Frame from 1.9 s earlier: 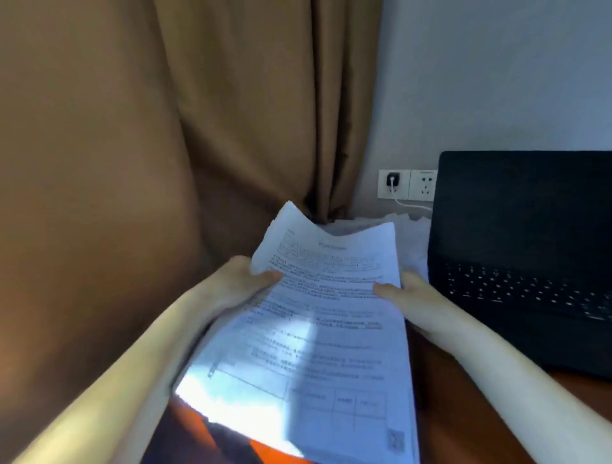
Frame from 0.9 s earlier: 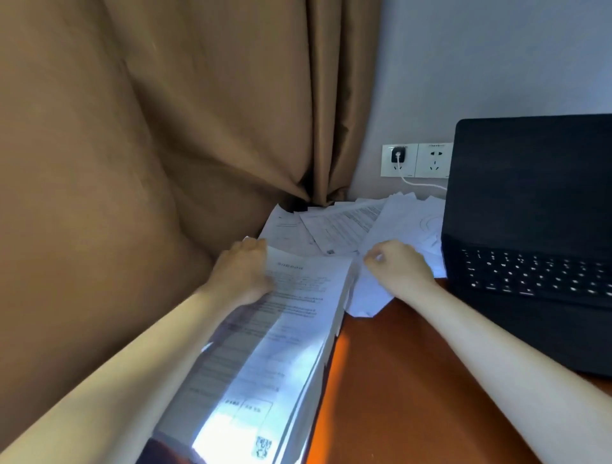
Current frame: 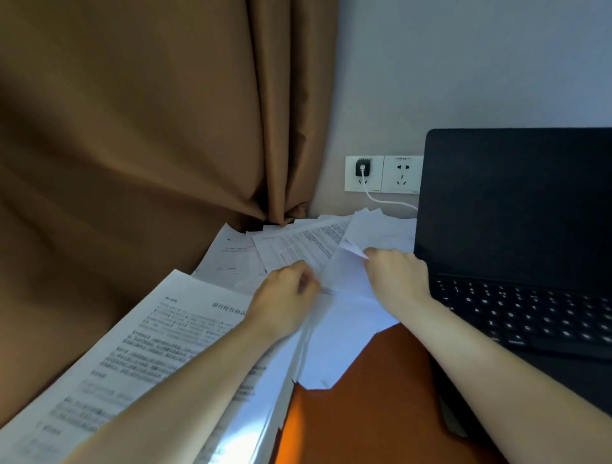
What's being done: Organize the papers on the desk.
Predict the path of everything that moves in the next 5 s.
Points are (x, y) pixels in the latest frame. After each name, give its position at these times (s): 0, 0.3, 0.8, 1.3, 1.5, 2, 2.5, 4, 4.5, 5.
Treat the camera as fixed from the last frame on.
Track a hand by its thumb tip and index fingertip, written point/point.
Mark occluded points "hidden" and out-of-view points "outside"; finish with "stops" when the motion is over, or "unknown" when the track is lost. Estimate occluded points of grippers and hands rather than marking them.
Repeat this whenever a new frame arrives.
sheet with S-shaped drawing: (373, 254) (294, 254) (296, 271) (304, 281) (304, 281) (297, 281) (301, 286) hidden hidden hidden
sheet with flag drawing: hidden hidden (372, 240) (383, 250) (384, 249) (382, 233) (370, 231) (243, 223) (226, 224) (231, 226)
blank white sheet: hidden hidden hidden hidden hidden hidden hidden (374, 255) (374, 255) (374, 240)
left hand: (314, 275)/(312, 281) (263, 234)/(291, 247) (241, 261)/(251, 239) (252, 258)/(260, 249) (252, 257)/(261, 248) (245, 258)/(254, 260) (249, 264)/(258, 269) (193, 232)/(197, 218) (179, 238)/(177, 225) (184, 237)/(184, 224)
right hand: (384, 262)/(375, 268) (324, 284)/(315, 287) (383, 257)/(375, 242) (409, 270)/(402, 261) (411, 263)/(399, 254) (360, 251)/(351, 256) (383, 263)/(371, 261) (348, 298)/(355, 256) (351, 290)/(354, 277) (390, 249)/(394, 267)

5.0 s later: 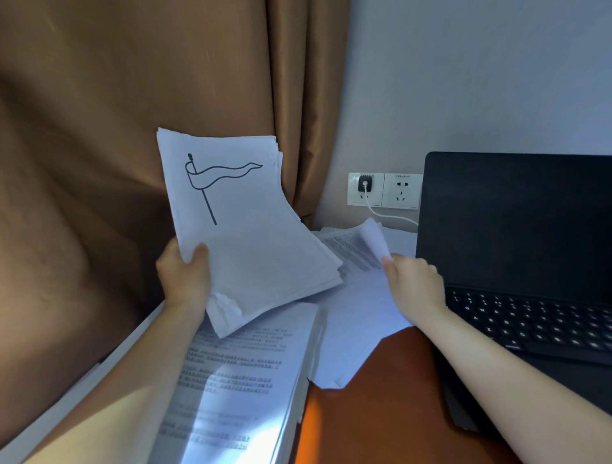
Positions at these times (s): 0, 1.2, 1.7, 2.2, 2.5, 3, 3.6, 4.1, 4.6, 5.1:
blank white sheet: (378, 251) (304, 305) (263, 283) (267, 292) (262, 278) (265, 288) (270, 277) (254, 229) (270, 265) (286, 298)
bundle of printed agreement papers: (346, 251) (346, 251) (346, 251) (342, 242) (340, 234) (354, 278) (382, 268) (560, 167) hidden outside
left hand: (200, 244)/(200, 232) (257, 281)/(261, 282) (218, 267)/(221, 253) (222, 271)/(227, 258) (212, 263)/(216, 250) (219, 266)/(224, 261) (222, 260)/(226, 250) (188, 213)/(190, 201) (189, 251)/(191, 232) (218, 283)/(221, 271)
right hand: (393, 259)/(397, 276) (346, 295)/(347, 276) (368, 282)/(367, 282) (353, 258)/(359, 252) (355, 262)/(345, 251) (392, 275)/(376, 282) (381, 278)/(366, 279) (443, 224)/(438, 212) (545, 247)/(527, 230) (529, 329)/(507, 321)

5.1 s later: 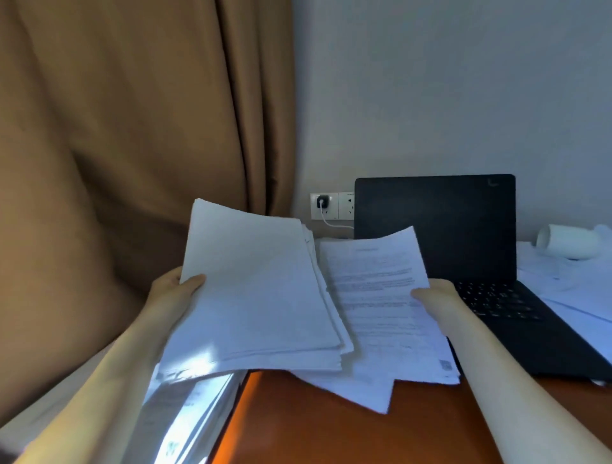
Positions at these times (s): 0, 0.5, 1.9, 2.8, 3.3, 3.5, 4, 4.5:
blank white sheet: (251, 287) (250, 308) hidden hidden hidden hidden hidden hidden
bundle of printed agreement papers: (382, 306) (351, 326) (280, 307) (307, 253) (292, 241) (266, 241) (224, 256) (222, 261)
left hand: (202, 276)/(204, 269) (203, 300)/(204, 295) (238, 279)/(243, 268) (270, 255)/(266, 237) (251, 227)/(260, 222) (225, 230)/(232, 227) (193, 257)/(195, 255) (193, 263)/(196, 258)
right hand: (416, 297)/(404, 294) (367, 310)/(355, 304) (329, 287)/(335, 274) (350, 258)/(346, 240) (336, 231)/(327, 227) (316, 245)/(307, 243) (305, 316)/(309, 279) (315, 275)/(330, 262)

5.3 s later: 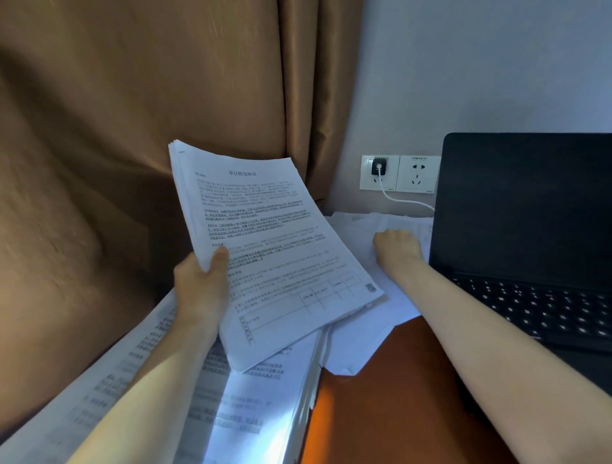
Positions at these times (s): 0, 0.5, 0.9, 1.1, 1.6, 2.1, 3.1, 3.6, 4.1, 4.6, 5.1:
bundle of printed agreement papers: (266, 251) (278, 287) (266, 313) (273, 306) (272, 326) (282, 322) (261, 275) (266, 276) (265, 284) (273, 318) (280, 316)
sheet with dense printed table: (373, 244) (351, 221) (302, 277) (322, 268) (325, 283) (294, 316) (265, 271) (269, 271) (269, 280) (279, 313) hidden
blank white sheet: hidden hidden (419, 252) (419, 252) (419, 252) (419, 252) (380, 273) (376, 260) (386, 227) (367, 218) (288, 313)
left hand: (223, 244)/(226, 233) (232, 264)/(239, 261) (229, 276)/(233, 278) (227, 272)/(232, 275) (228, 276)/(234, 282) (242, 268)/(249, 283) (209, 262)/(209, 255) (212, 258)/(213, 252) (211, 258)/(215, 253) (228, 274)/(233, 277) (232, 279)/(231, 282)
right hand: (391, 250)/(386, 246) (366, 240)/(369, 249) (324, 312)/(306, 301) (370, 303)/(354, 297) (381, 266)/(409, 293) (338, 315)/(379, 327) (402, 281)/(399, 287) (395, 253)/(398, 228) (400, 246)/(389, 242) (411, 232)/(405, 226) (329, 284)/(327, 267)

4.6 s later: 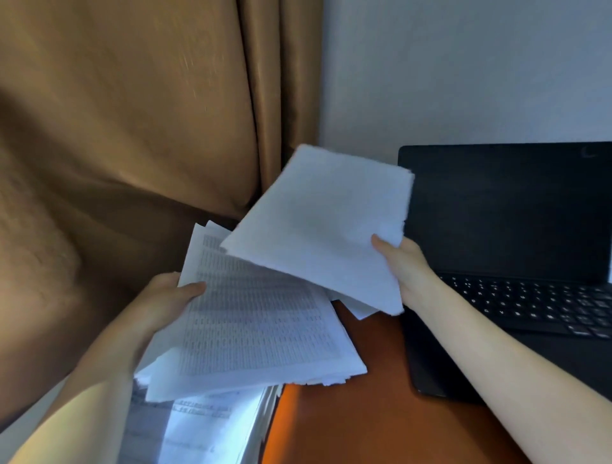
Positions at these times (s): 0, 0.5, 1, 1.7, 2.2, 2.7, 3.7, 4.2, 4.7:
bundle of printed agreement papers: (249, 320) (255, 319) (250, 313) (241, 314) (230, 330) (239, 374) (252, 349) (228, 304) (232, 318)
blank white sheet: (325, 225) (255, 311) (245, 307) (242, 307) (213, 334) (228, 394) hidden hidden hidden
printed form with red stamp: hidden (329, 254) (325, 255) (343, 203) (302, 297) (300, 304) (252, 344) (232, 304) (236, 318)
left hand: (205, 282)/(210, 285) (209, 286)/(209, 290) (202, 289)/(205, 294) (194, 288)/(201, 286) (196, 293)/(204, 288) (210, 301)/(220, 306) (209, 293)/(221, 288) (176, 278)/(184, 270) (180, 286)/(189, 295)
right hand: (370, 236)/(366, 231) (299, 287)/(298, 271) (332, 272)/(336, 265) (382, 220)/(378, 217) (363, 280)/(360, 282) (358, 229)/(342, 240) (275, 247)/(261, 235) (347, 284)/(350, 281) (359, 280)/(355, 274)

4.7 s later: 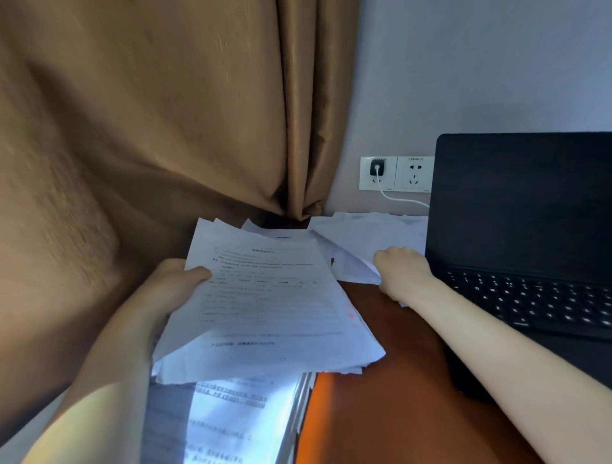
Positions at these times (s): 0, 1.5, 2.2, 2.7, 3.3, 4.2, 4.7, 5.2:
bundle of printed agreement papers: (260, 306) (280, 314) (246, 294) (257, 298) (255, 321) (254, 307) (265, 322) (261, 322)
blank white sheet: (373, 247) (286, 308) (248, 290) (260, 294) hidden hidden hidden hidden
table printout and blank sheets: hidden (387, 247) (382, 239) (374, 219) (298, 276) (288, 259) (294, 302) (280, 302)
left hand: (210, 272)/(218, 281) (231, 269)/(232, 283) (193, 265)/(194, 256) (209, 261)/(213, 253) (211, 265)/(213, 276) (202, 256)/(210, 249) (208, 279)/(217, 286) (213, 274)/(219, 276)
right hand: (390, 274)/(385, 268) (334, 284)/(344, 291) (356, 269)/(368, 256) (398, 243)/(382, 237) (243, 335)/(249, 311) (346, 256)/(363, 248) (343, 264)/(342, 241) (343, 261)/(363, 242)

